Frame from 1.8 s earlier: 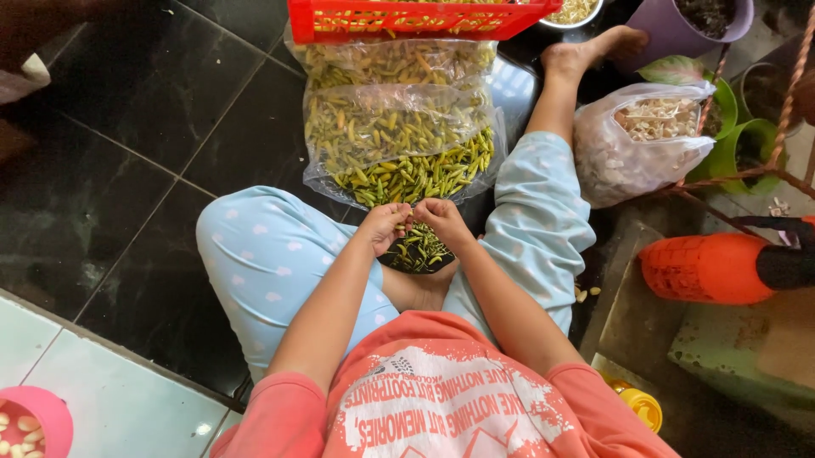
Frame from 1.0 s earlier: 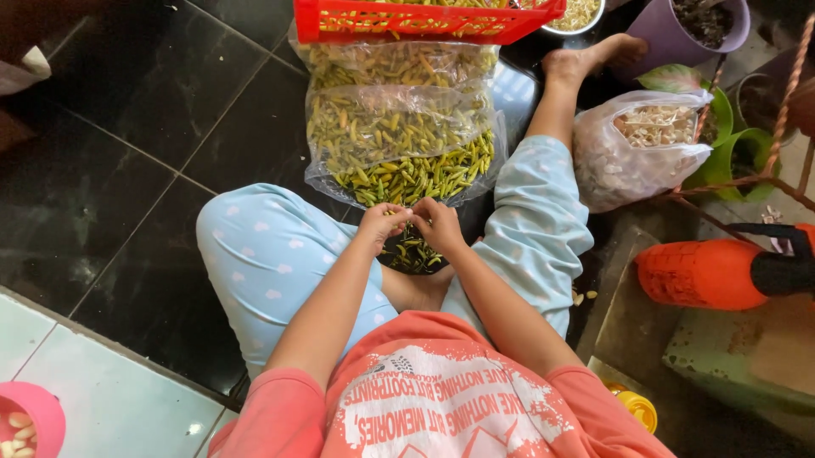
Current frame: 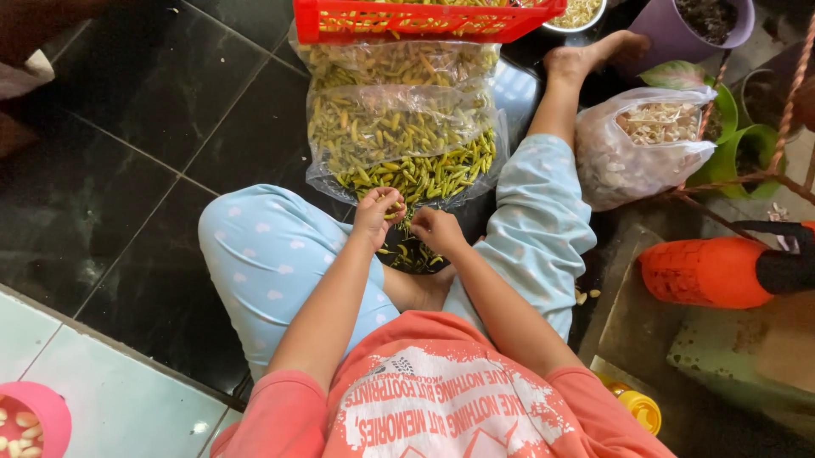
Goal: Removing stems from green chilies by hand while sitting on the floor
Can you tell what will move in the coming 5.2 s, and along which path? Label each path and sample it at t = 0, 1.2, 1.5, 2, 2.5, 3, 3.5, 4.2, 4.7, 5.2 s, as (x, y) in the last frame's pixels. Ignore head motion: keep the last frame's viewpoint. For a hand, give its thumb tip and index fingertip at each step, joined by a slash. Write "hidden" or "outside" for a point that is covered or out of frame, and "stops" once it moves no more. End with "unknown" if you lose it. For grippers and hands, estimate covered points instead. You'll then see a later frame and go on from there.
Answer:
left hand: (396, 190)/(393, 190) (406, 199)/(404, 200) (408, 205)/(406, 205) (379, 183)/(385, 189) (410, 205)/(406, 203) (403, 203)/(401, 202) (379, 178)/(378, 185) (400, 187)/(398, 190) (377, 178)/(393, 184) (406, 197)/(406, 199)
right hand: (411, 230)/(415, 225) (413, 211)/(414, 211) (410, 210)/(410, 213) (401, 249)/(410, 247) (415, 210)/(419, 206) (416, 211)/(415, 213) (404, 241)/(408, 238) (409, 210)/(411, 206) (401, 216)/(404, 214) (414, 209)/(414, 210)

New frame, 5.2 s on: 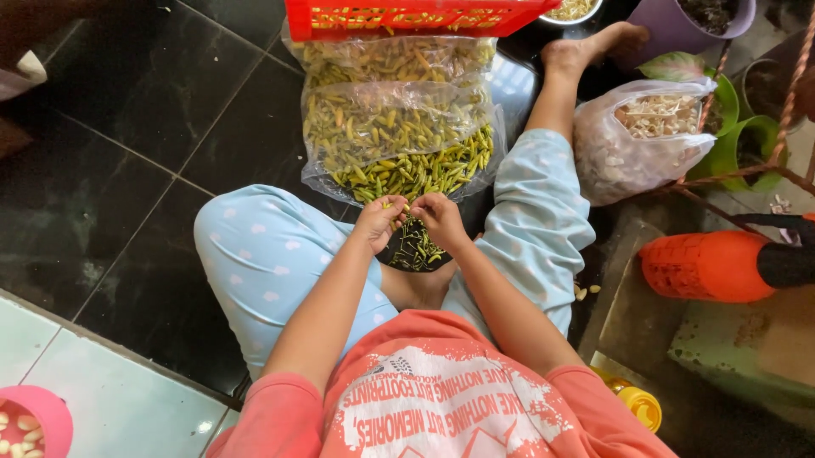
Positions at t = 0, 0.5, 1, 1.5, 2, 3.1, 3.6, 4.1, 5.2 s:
left hand: (404, 198)/(403, 199) (387, 179)/(389, 182) outside (418, 218)/(414, 205) (417, 223)/(413, 215) (402, 208)/(399, 205) (407, 214)/(403, 207) (412, 213)/(409, 211) (409, 206)/(405, 207)
right hand: (411, 210)/(411, 210) (438, 228)/(437, 222) (438, 223)/(436, 214) (417, 210)/(418, 203) (418, 210)/(419, 216) (422, 231)/(418, 229) (419, 223)/(420, 216) (416, 213)/(418, 211) (410, 216)/(414, 215)

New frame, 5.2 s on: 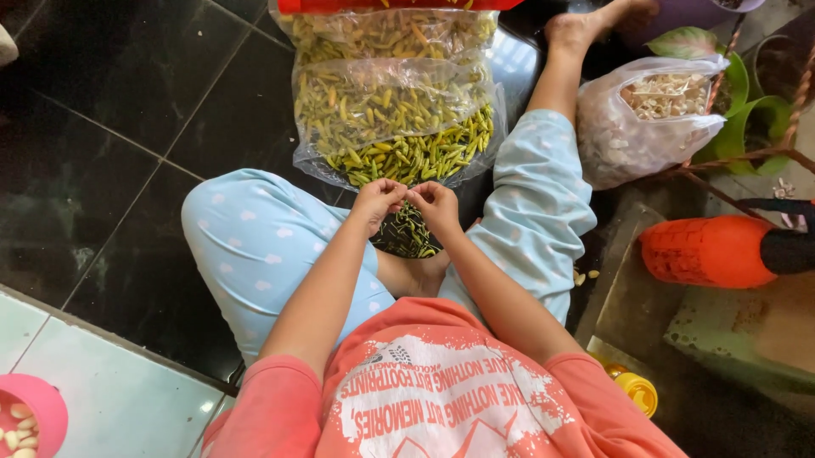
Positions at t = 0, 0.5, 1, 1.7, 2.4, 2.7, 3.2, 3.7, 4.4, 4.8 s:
handful of green chilies: (391, 197) (398, 203) (384, 193) (382, 194) (380, 193) (379, 191) (380, 191) (372, 186) (378, 154) (423, 153)
pile of chili stems: (410, 230) (410, 230) (410, 230) (410, 230) (417, 210) (426, 208) (419, 211) (431, 198) (436, 160) (496, 172)
left hand: (406, 186)/(402, 187) (412, 188)/(411, 192) (386, 175)/(382, 175) (387, 175)/(382, 176) (383, 172)/(378, 175) (382, 172)/(376, 173) (385, 171)/(381, 175) (377, 165)/(372, 170) (377, 128)/(374, 134) (414, 125)/(423, 137)
right hand: (407, 196)/(411, 195) (410, 193)/(410, 198) (428, 239)/(423, 239) (414, 232)/(410, 215) (392, 244)/(389, 243) (384, 214)/(373, 219) (415, 238)/(441, 246) (400, 231)/(427, 245) (404, 188)/(395, 202) (472, 177)/(471, 171)

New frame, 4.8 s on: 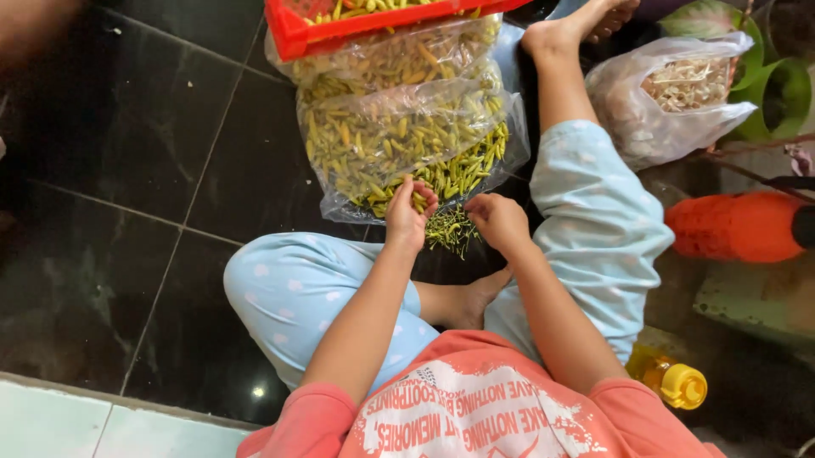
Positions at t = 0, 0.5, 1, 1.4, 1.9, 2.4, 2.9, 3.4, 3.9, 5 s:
handful of green chilies: (419, 201) (414, 241) (402, 249) (418, 252) (416, 244) (416, 240) (415, 238) (411, 238) (400, 237) (421, 243)
left hand: (407, 176)/(417, 185) (409, 217)/(416, 225) (397, 230)/(405, 234) (422, 230)/(424, 236) (432, 242)/(431, 237) (421, 229)/(428, 222) (401, 212)/(426, 215) (426, 230)/(424, 227) (395, 216)/(405, 215) (438, 245)/(435, 237)
right hand: (472, 219)/(470, 212) (456, 236)/(458, 226) (431, 257)/(441, 254) (431, 242)/(434, 233) (436, 238)/(438, 240) (436, 237)/(445, 240) (425, 248)/(433, 241) (428, 232)/(432, 225) (429, 256)/(433, 250) (441, 237)/(441, 238)

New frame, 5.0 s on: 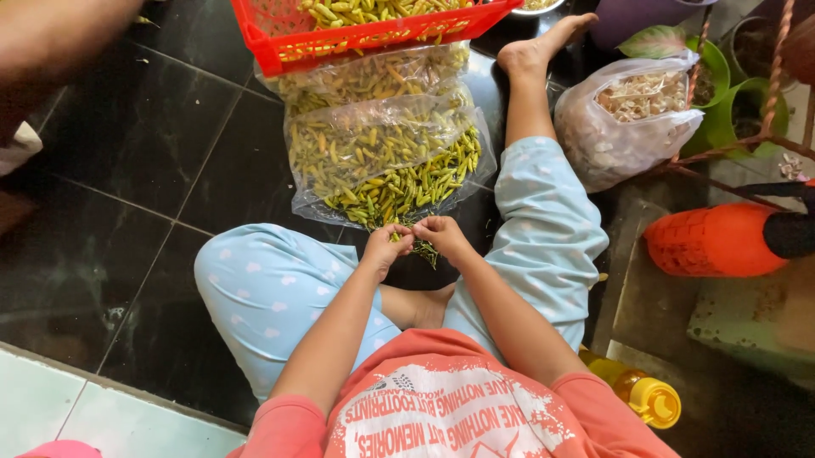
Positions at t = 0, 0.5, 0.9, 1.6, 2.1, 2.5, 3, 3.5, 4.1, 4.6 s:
handful of green chilies: (396, 237) (371, 51) hidden hidden hidden hidden hidden hidden hidden hidden
heap of loose green chilies: (410, 184) (410, 184) (410, 184) (427, 190) (434, 200) (420, 195) stops
left hand: (412, 237)/(409, 230) (369, 26)/(374, 5) (380, 201)/(371, 190) (401, 190)/(369, 180) (432, 217)/(416, 215) (397, 231)/(399, 228) (414, 249)/(411, 238) (396, 227)/(390, 221) (389, 235)/(382, 218) (391, 237)/(389, 219)
right hand: (414, 229)/(415, 231) (424, 227)/(426, 225) (427, 242)/(437, 220) (423, 209)/(439, 191) (458, 218)/(457, 191) (437, 207)/(438, 200) (414, 233)/(418, 232) (433, 241)/(429, 217) (453, 228)/(457, 207) (406, 249)/(406, 238)

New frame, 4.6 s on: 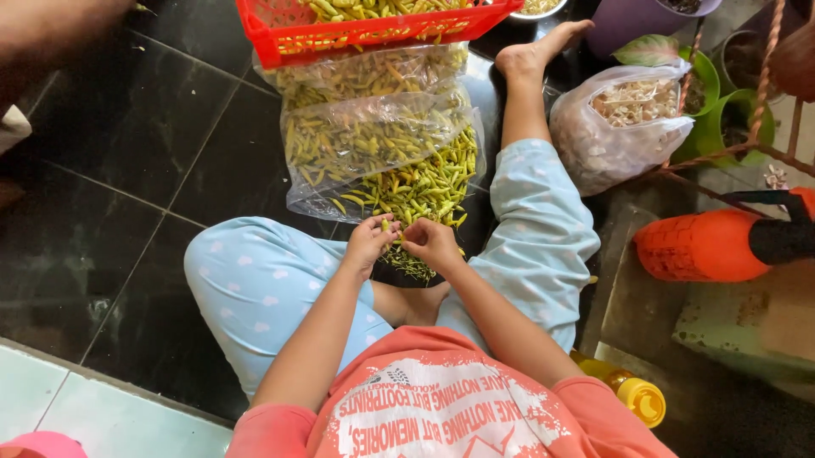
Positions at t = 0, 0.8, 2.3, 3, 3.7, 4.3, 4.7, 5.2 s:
handful of green chilies: (386, 228) (391, 238) (387, 236) (383, 231) (380, 240) (382, 230) (385, 238) (370, 9)
left hand: (391, 233)/(390, 215) (403, 242)/(403, 235) (402, 235)/(402, 227) (403, 224)/(397, 217) (377, 216)/(380, 217) (392, 219)/(388, 217) (388, 220)/(387, 222) outside
right hand: (406, 246)/(407, 235) (408, 233)/(409, 235) (416, 229)/(418, 233) (408, 227)/(407, 224) (412, 238)/(426, 227) (399, 230)/(402, 226) (397, 232)/(400, 233) (456, 199)/(456, 195)

